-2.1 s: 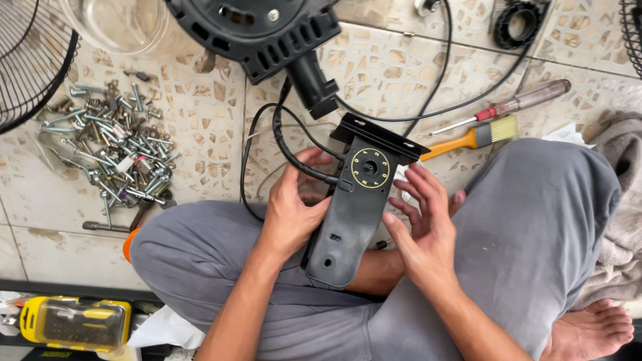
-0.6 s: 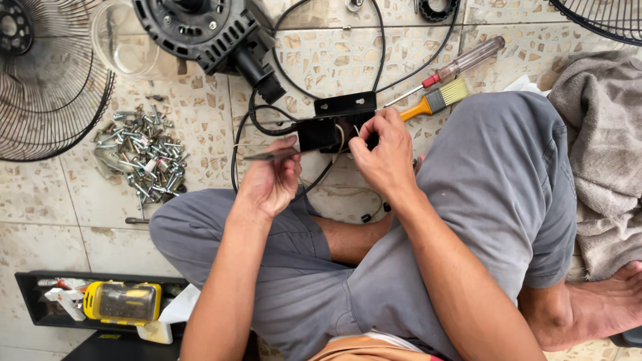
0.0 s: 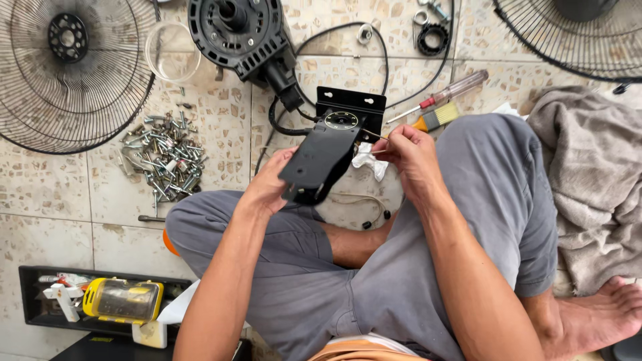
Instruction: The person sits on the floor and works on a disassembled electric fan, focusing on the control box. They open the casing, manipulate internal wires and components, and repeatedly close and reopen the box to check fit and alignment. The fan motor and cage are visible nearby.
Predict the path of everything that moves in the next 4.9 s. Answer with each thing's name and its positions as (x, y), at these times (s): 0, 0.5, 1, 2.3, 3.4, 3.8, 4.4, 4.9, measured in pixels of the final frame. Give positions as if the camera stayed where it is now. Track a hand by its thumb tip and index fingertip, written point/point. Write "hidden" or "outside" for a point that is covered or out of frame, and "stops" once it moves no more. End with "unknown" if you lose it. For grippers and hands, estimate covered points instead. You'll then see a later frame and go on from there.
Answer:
black plastic switch box: (321, 158) (320, 172) (325, 139) (332, 132) (329, 114) (336, 119) (319, 110) (321, 122)
black cover plate with dial: (321, 155) (330, 177) (322, 157) (333, 147) (322, 139) (329, 141) (311, 135) (332, 136)
black metal mounting bracket: (347, 112) (357, 138) (347, 133) (361, 117) (351, 102) (361, 106) (365, 103) (326, 102)
left hand: (296, 151)/(310, 147) (316, 163)/(329, 149) (296, 146)/(313, 129) (319, 153)/(305, 127) (315, 134)/(307, 112) (323, 139)/(310, 118) (310, 134)/(310, 125) (309, 123)/(312, 120)
right hand: (390, 136)/(391, 142) (404, 212)/(399, 207) (360, 174)/(385, 98) (357, 145)/(354, 84) (335, 151)/(380, 101) (345, 150)/(377, 103) (361, 131)/(381, 91) (329, 194)/(327, 136)

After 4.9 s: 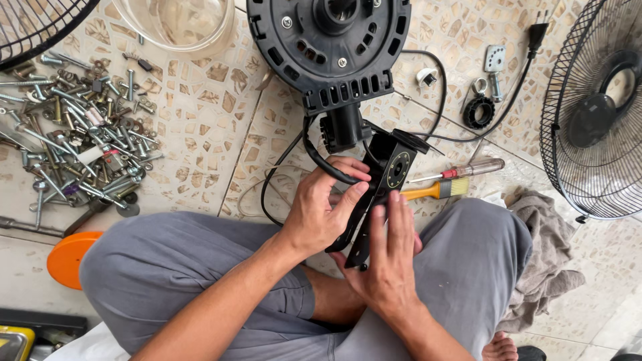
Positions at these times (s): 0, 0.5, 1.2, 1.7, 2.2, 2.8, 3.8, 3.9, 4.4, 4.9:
black plastic switch box: (369, 180) (370, 184) (370, 188) (374, 189) (371, 185) (356, 176) hidden hidden hidden (365, 194)
black cover plate with dial: (381, 206) (396, 202) (400, 210) (409, 204) (406, 201) (391, 196) (340, 173) (334, 171) (364, 164) (363, 174)
black metal mounting bracket: (386, 160) (383, 173) (387, 201) (386, 202) (381, 197) (356, 191) (296, 176) (288, 171) (294, 151) (293, 155)
left hand: (365, 184)/(364, 176) (373, 213)/(369, 172) (377, 217)/(367, 141) (374, 206)/(367, 153) (376, 203)/(364, 159) (360, 190)/(354, 148) (344, 165)/(340, 133) (342, 168)/(336, 133) (446, 220)/(438, 196) (436, 198)/(425, 190)
right hand: (334, 252)/(379, 206) (375, 233)/(389, 205) (382, 219)/(405, 208) (391, 212)/(404, 171) (385, 211)/(399, 165) (380, 192)/(385, 164) (363, 185)/(386, 143) (362, 187)/(390, 143) (362, 180)/(378, 140) (332, 184)/(353, 161)

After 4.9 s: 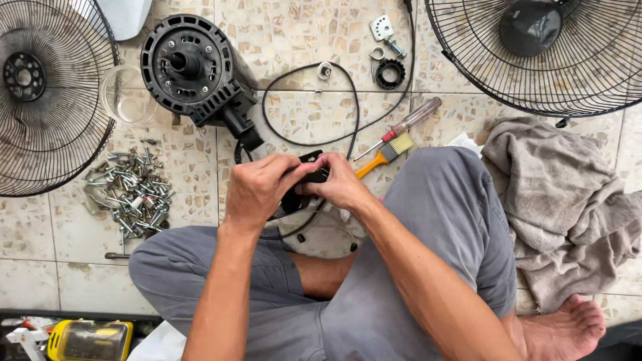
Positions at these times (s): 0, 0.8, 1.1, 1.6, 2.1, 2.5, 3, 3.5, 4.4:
black plastic switch box: (301, 186) (300, 194) (300, 190) (296, 186) (278, 190) (253, 205) (233, 197) (223, 200) (204, 227)
black cover plate with dial: (313, 172) (305, 168) (305, 167) (302, 177) (298, 188) (202, 205) stops
left hand: (311, 164)/(298, 161) (305, 168)/(285, 172) (306, 168)/(281, 172) (299, 180)/(282, 171) (251, 183)/(261, 187) (228, 203)/(243, 188) (235, 200)/(223, 185) (217, 210)/(213, 186) (173, 242)/(194, 203)
right hand: (302, 190)/(318, 166) (315, 194)/(318, 174) (315, 192)/(324, 179) (318, 190)/(327, 165) (298, 198)/(313, 180) (277, 230)/(275, 222) (260, 206)/(250, 177) (252, 207)/(233, 181) (203, 188)/(179, 178)

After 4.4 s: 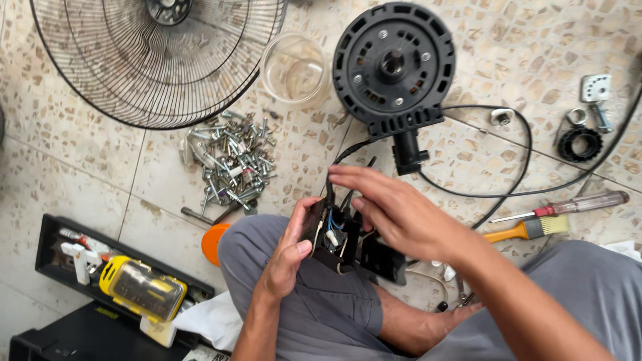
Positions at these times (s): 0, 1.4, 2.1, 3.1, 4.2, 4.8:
black plastic switch box: (331, 236) (305, 219) (302, 214) (298, 214) stops
left hand: (303, 244)/(320, 200) (303, 204)/(302, 192) (298, 201)/(299, 190) (295, 199)/(297, 190) (293, 200)/(294, 190) (292, 205)/(293, 189)
right hand: (360, 205)/(335, 181) (327, 200)/(335, 197) (328, 199)/(329, 195) (319, 206)/(321, 193) (318, 200)/(324, 188) (321, 203)/(325, 189)

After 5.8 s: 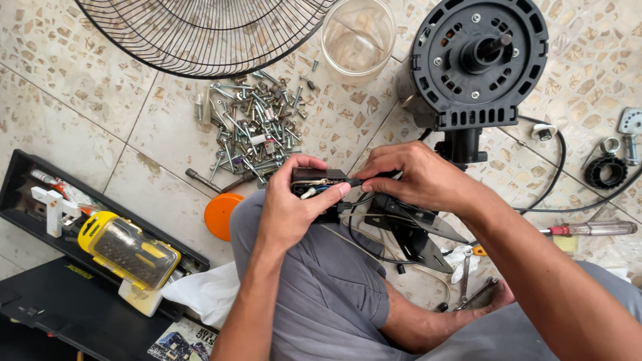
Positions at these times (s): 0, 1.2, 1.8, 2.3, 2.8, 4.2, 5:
black plastic switch box: (321, 191) (324, 175) (325, 174) (326, 179) (324, 178) (319, 174) (315, 172)
left hand: (342, 188)/(322, 170) (330, 154)/(330, 145) (315, 162)/(311, 142) (316, 169)/(313, 163) (312, 176)/(308, 173) (302, 169)/(293, 166) (310, 168)/(307, 158)
right hand: (366, 191)/(358, 179) (353, 170)/(353, 165) (356, 173)/(350, 164) (356, 175)/(350, 166) (355, 178)/(352, 171) (347, 172)/(345, 166) (344, 171)/(341, 165)

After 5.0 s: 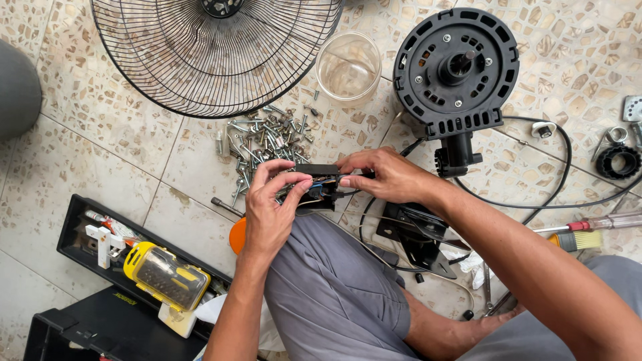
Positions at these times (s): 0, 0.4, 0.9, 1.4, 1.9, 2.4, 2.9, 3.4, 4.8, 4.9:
left hand: (309, 182)/(306, 174) (312, 186)/(312, 177) (312, 188)/(312, 176) (317, 183)/(314, 177) (319, 186)/(316, 178) (319, 191)/(316, 183) (320, 190)/(314, 187) (323, 189)/(317, 168) (314, 188)/(314, 179) (314, 190)/(313, 183)
right hand: (343, 184)/(341, 179) (343, 186)/(338, 175) (345, 185)/(340, 177) (345, 191)/(343, 177) (346, 189)/(357, 184) (346, 190)/(347, 182) (343, 192)/(349, 183) (347, 194)/(348, 187) (348, 189)/(346, 178) (347, 189)/(347, 176)

